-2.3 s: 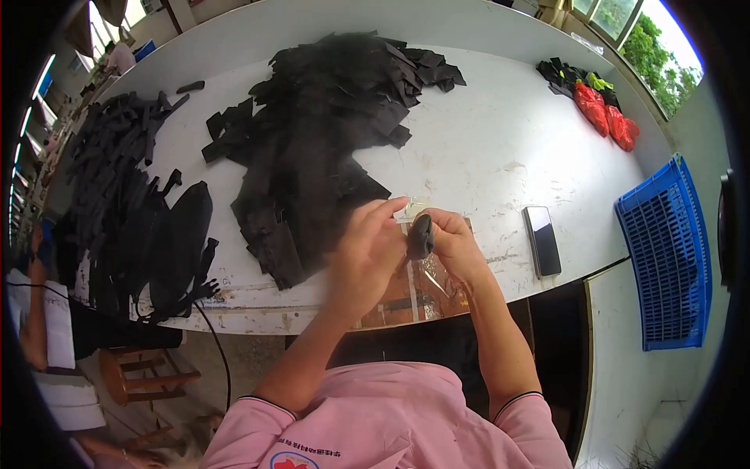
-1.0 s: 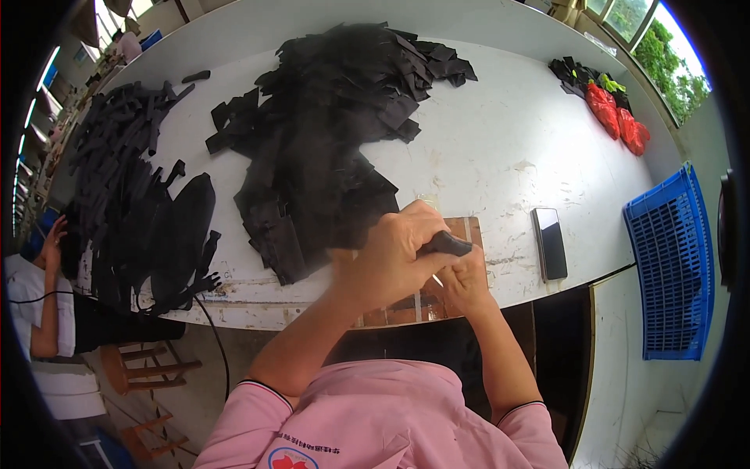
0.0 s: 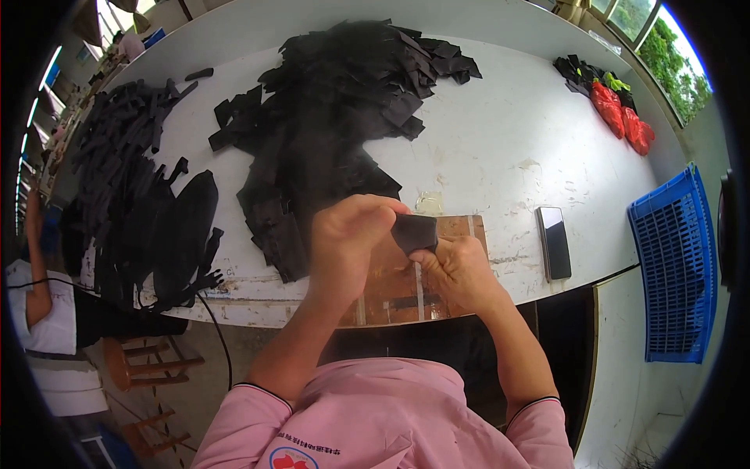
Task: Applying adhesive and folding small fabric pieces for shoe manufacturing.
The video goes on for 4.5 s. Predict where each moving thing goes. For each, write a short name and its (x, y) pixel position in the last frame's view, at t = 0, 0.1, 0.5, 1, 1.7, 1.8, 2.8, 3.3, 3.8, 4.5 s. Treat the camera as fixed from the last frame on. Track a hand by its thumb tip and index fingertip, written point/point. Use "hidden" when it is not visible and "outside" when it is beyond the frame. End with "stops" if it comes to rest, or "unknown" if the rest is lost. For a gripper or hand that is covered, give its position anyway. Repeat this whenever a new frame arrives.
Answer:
black fabric piece: (415, 232) (413, 218) (533, 315) hidden hidden hidden hidden hidden hidden hidden
black fabric piece: hidden hidden hidden (368, 248) (388, 330) (387, 334) (385, 339) (383, 288) (387, 283) (398, 296)
left hand: (384, 208)/(398, 208) (372, 203)/(382, 201) (396, 213)/(385, 206) (344, 235)/(353, 233) (378, 309)/(384, 309) (381, 322)/(384, 319) (369, 337)/(374, 334) (377, 308)/(376, 305) (382, 309)/(379, 295) (394, 320)/(397, 295)
right hand: (416, 254)/(423, 255) (426, 242)/(430, 245) (521, 327)/(503, 347) (433, 325)/(438, 318) (408, 325)/(410, 315) (408, 328)/(407, 319) (397, 333)/(396, 326) (378, 315)/(387, 304) (395, 303)/(395, 304) (409, 304)/(404, 303)

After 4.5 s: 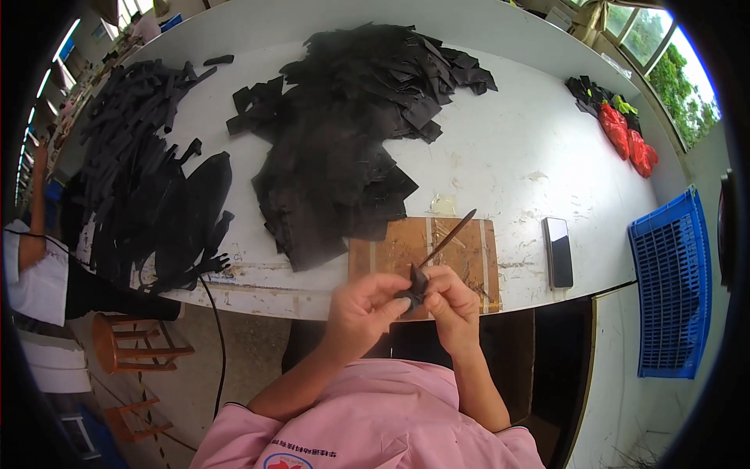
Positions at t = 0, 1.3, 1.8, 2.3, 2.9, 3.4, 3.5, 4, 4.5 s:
black fabric piece: (415, 288) (414, 292) (447, 309) (427, 213) (448, 222) (468, 226) (461, 228) (446, 225) (434, 230)
left hand: (410, 312)/(414, 288) (405, 297)/(404, 289) (414, 282)/(454, 257) (402, 208)/(423, 192) (440, 230)/(445, 212) (469, 236)/(464, 234) (461, 242)/(457, 241) (428, 204)/(442, 196) (418, 202)/(427, 203)
right hand: (426, 297)/(420, 296) (424, 299)/(427, 297) (466, 261)/(460, 274) (441, 208)/(437, 227) (471, 218)/(463, 218) (441, 249)/(445, 247) (436, 255)/(437, 255) (441, 246)/(450, 236) (445, 258)/(441, 252)

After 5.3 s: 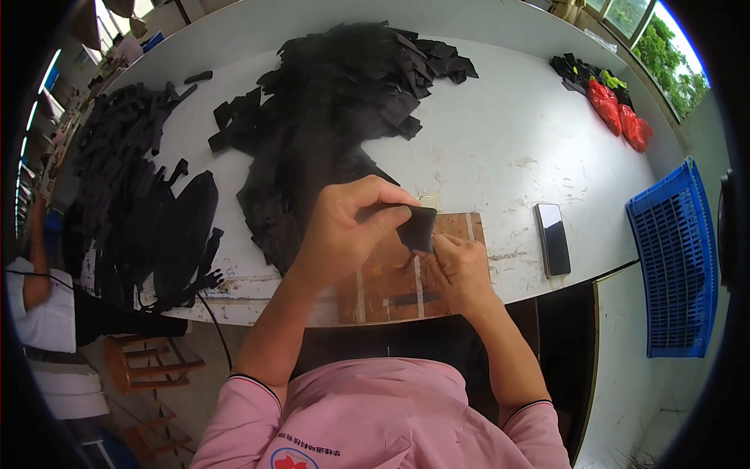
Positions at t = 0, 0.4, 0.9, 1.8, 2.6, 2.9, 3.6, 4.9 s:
black fabric piece: (411, 225) (574, 277) hidden hidden hidden hidden hidden hidden
black fabric piece: hidden hidden (373, 294) (397, 298) (375, 281) (400, 324) (422, 228) (436, 234)
left hand: (400, 216)/(406, 205) (374, 220)/(364, 214) (347, 294)/(360, 288) (381, 320)/(381, 313) (369, 299)/(367, 283) (398, 340)/(407, 297) (388, 216)/(437, 182) (438, 246)/(440, 233)
right hand: (419, 253)/(437, 257) (553, 292)/(532, 307) (425, 318)/(435, 299) (402, 316)/(417, 292) (394, 303)/(391, 307) (416, 305)/(411, 309) (437, 190)/(432, 218) (418, 261)/(421, 258)

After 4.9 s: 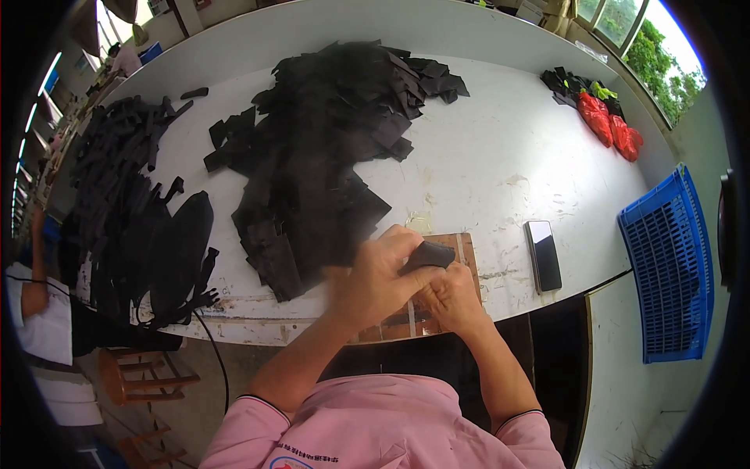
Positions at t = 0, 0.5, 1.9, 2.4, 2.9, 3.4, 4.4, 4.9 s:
black fabric piece: (430, 256) (403, 256) (516, 347) hidden hidden hidden hidden hidden
stack of black fabric pieces: hidden (361, 201) (367, 212) (369, 245) (373, 228) stops
black fabric piece: hidden hidden hidden hidden hidden (371, 306) (373, 338) (366, 316)
left hand: (432, 268)/(434, 255) (373, 240)/(386, 238) (347, 242)/(357, 229) (367, 274)/(366, 255) (369, 264)/(363, 263) (367, 309)/(364, 304) (364, 355)/(372, 305) (355, 319)/(354, 294)
right hand: (413, 281)/(416, 278) (402, 276)/(414, 274) (505, 352)/(496, 370) (478, 358)/(479, 364) (449, 342)/(448, 344) (379, 313)/(385, 305) (386, 312)/(378, 325) (382, 305)/(391, 305)

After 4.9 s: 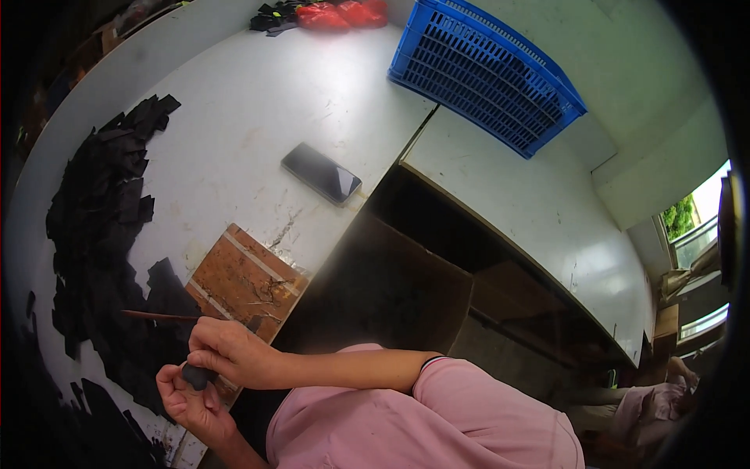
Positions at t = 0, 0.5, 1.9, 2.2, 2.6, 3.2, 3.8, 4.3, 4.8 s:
black fabric piece: (197, 375) (104, 345) (181, 309) (158, 311) (160, 306) (178, 301) (160, 325) (129, 201) hidden
left hand: (195, 383)/(179, 366) (94, 340)/(94, 304) (169, 311)/(140, 292) (151, 318)/(145, 306) (158, 310)/(156, 298) (178, 300)/(174, 291) (118, 329)/(124, 319) (161, 319)/(162, 313) (203, 321)/(200, 324)
right hand: (193, 359)/(202, 351) (100, 311)/(131, 316) (177, 294)/(190, 306) (163, 324)/(169, 299) (187, 321)/(197, 309) (198, 320)/(207, 312) (191, 323)/(211, 309) (141, 276)/(159, 286) (363, 293)/(366, 303)

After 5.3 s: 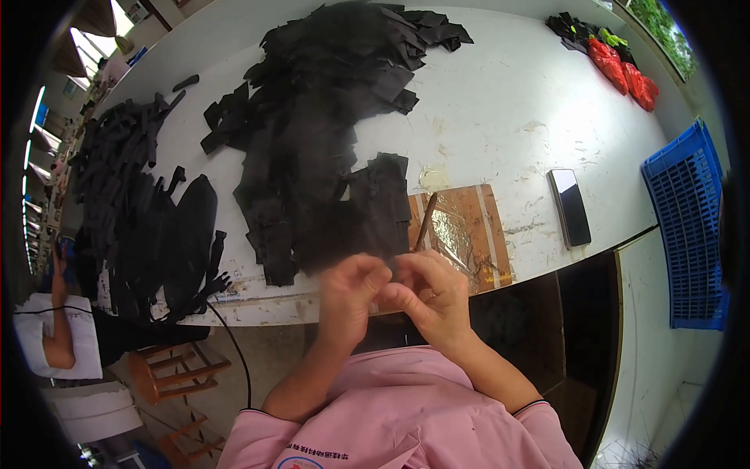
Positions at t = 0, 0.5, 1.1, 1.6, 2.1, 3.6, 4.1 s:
black fabric piece: (391, 270) (397, 286) (393, 276) (396, 289) (394, 303) (429, 207) (429, 213)
left hand: (385, 271)/(384, 273) (390, 275)/(388, 277) (391, 280)/(386, 264) (383, 296)/(374, 267) (384, 304)/(389, 259) (404, 210)/(419, 194) (412, 213)/(399, 174)
right hand: (388, 287)/(400, 268) (401, 283)/(401, 275) (401, 274)/(400, 276) (406, 277)/(405, 287) (402, 297)/(404, 303) (434, 184)/(428, 205) (433, 206)/(428, 220)

